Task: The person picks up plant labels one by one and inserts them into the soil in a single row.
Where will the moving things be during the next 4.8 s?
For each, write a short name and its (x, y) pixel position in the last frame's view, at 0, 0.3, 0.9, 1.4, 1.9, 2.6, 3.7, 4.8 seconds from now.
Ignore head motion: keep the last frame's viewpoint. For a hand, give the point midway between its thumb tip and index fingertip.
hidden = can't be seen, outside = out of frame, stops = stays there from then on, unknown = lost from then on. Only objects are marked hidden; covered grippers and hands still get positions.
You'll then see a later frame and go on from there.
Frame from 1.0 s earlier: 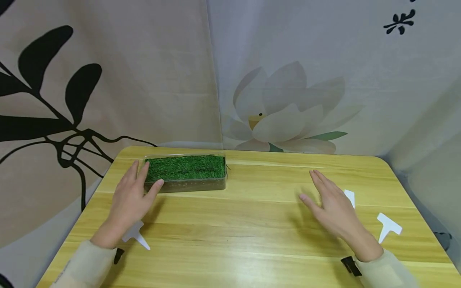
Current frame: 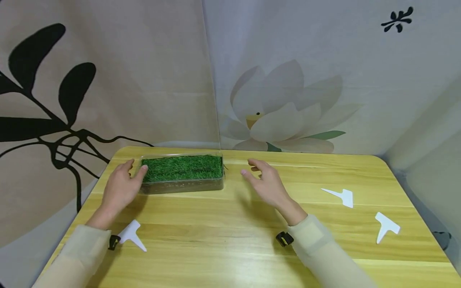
clear rectangular planter with green grass: (182, 173) (182, 173) (181, 173) (183, 174) (183, 174) (183, 174) (198, 179) (215, 188)
left hand: (136, 162) (138, 162) (138, 166) (138, 167) (139, 167) (138, 168) (153, 173) (170, 182)
right hand: (241, 165) (231, 162) (219, 167) (220, 169) (221, 172) (224, 174) (239, 178) (261, 190)

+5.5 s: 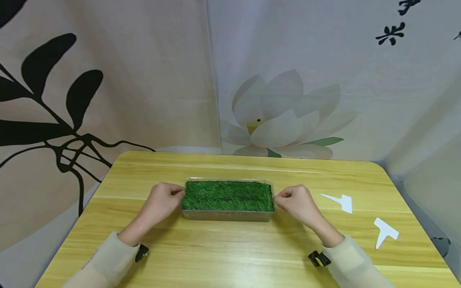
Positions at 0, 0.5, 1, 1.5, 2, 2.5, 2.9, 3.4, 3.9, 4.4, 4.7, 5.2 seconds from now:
clear rectangular planter with green grass: (228, 199) (236, 203) (241, 208) (246, 212) (250, 218) stops
left hand: (182, 192) (188, 196) (193, 199) (197, 203) (201, 209) (202, 211) (203, 211) (198, 207) (172, 203) (144, 209) (138, 221) (135, 236)
right hand: (277, 204) (285, 209) (291, 214) (296, 219) (298, 223) stops

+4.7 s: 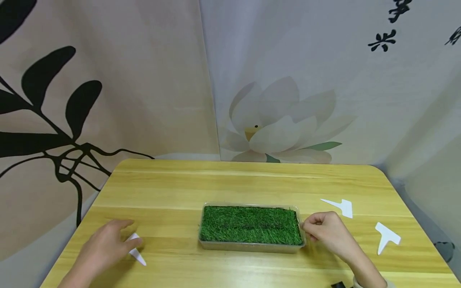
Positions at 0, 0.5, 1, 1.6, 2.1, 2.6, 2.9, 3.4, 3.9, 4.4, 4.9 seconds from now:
white T-shaped plant label: (133, 246) (133, 245) (133, 244) (132, 243) (135, 236) (142, 221) (147, 212) (160, 204) (177, 201) (192, 203) (203, 208)
left hand: (136, 230) (134, 245) (131, 246) (129, 244) (129, 230) (132, 219) (136, 212) (150, 204) (167, 201) (181, 202) (193, 206)

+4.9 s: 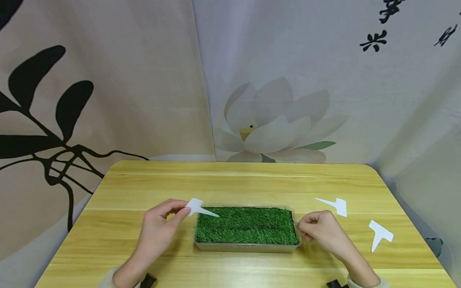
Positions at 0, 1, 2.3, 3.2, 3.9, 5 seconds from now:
white T-shaped plant label: (197, 209) (206, 217) (214, 221) stops
left hand: (188, 208) (198, 215) (210, 218) (213, 220) (211, 218) (194, 227)

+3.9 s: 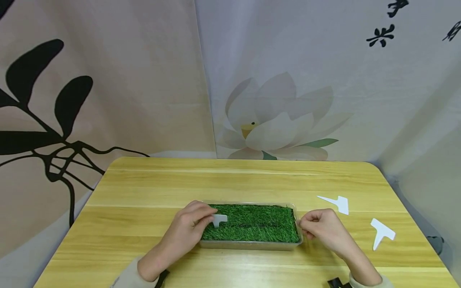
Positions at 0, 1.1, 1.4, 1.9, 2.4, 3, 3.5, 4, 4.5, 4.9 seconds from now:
left hand: (212, 216) (195, 225) stops
right hand: (297, 227) (297, 227) (297, 227) (303, 209) (340, 196) (374, 203) (377, 219) (375, 226) (376, 229) (382, 223)

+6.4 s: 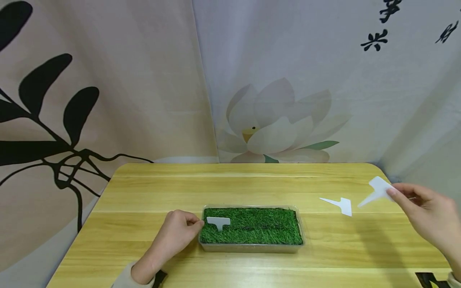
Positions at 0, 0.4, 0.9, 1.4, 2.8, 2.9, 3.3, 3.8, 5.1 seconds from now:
white T-shaped plant label: (380, 190) (362, 183) (328, 186) (303, 192) (258, 217) (258, 218) (255, 219) (251, 223) (249, 225)
right hand: (387, 190) (371, 185) (335, 188) (309, 194) (263, 216) (262, 217) (258, 219) (253, 222) (250, 224)

